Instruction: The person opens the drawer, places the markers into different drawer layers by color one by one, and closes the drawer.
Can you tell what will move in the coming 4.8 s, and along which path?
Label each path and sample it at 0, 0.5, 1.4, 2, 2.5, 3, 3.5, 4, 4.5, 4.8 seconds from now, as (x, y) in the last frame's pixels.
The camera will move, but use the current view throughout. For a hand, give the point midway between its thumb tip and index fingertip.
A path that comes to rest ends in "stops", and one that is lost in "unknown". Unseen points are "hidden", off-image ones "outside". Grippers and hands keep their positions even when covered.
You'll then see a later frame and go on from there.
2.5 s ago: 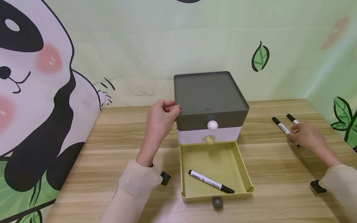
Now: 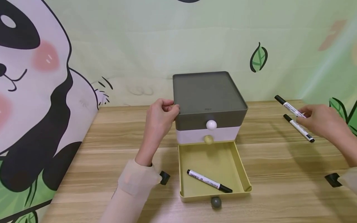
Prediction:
white marker with black cap: (291, 108) (298, 104) (291, 108) (285, 115) (278, 126) (272, 136) (259, 145) (243, 153) (228, 155) (223, 155)
right hand: (288, 116) (295, 112) (289, 116) (282, 123) (276, 132) (268, 141) (257, 149) (242, 155) (230, 157) (225, 157)

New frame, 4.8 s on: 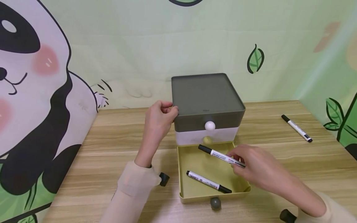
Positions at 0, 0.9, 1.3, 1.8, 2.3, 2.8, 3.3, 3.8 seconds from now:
white marker with black cap: (221, 156) (211, 177) stops
right hand: (224, 158) (216, 160) (218, 162) (227, 157) (243, 149) (260, 142) (278, 135) (290, 132)

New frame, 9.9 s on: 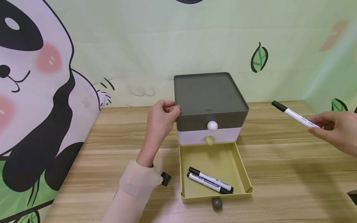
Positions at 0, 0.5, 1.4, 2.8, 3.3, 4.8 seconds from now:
white marker with black cap: (297, 117) (280, 129) (251, 146) (217, 177) (217, 172) (217, 176)
right hand: (298, 125) (281, 137) (251, 151) (225, 161) (221, 173) (214, 200)

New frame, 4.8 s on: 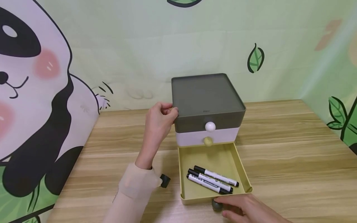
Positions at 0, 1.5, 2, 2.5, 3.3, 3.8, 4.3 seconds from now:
white marker with black cap: (211, 180) (210, 171) (207, 164) (207, 157) hidden hidden hidden
white marker with black cap: (216, 176) (217, 161) (215, 155) (216, 148) hidden hidden hidden
yellow drawer with gray knob: (214, 173) (212, 167) (210, 163) (209, 159) (207, 154) (205, 152) hidden
right hand: (214, 200) (208, 185) (205, 178) (204, 169) (202, 156) (201, 152) unknown

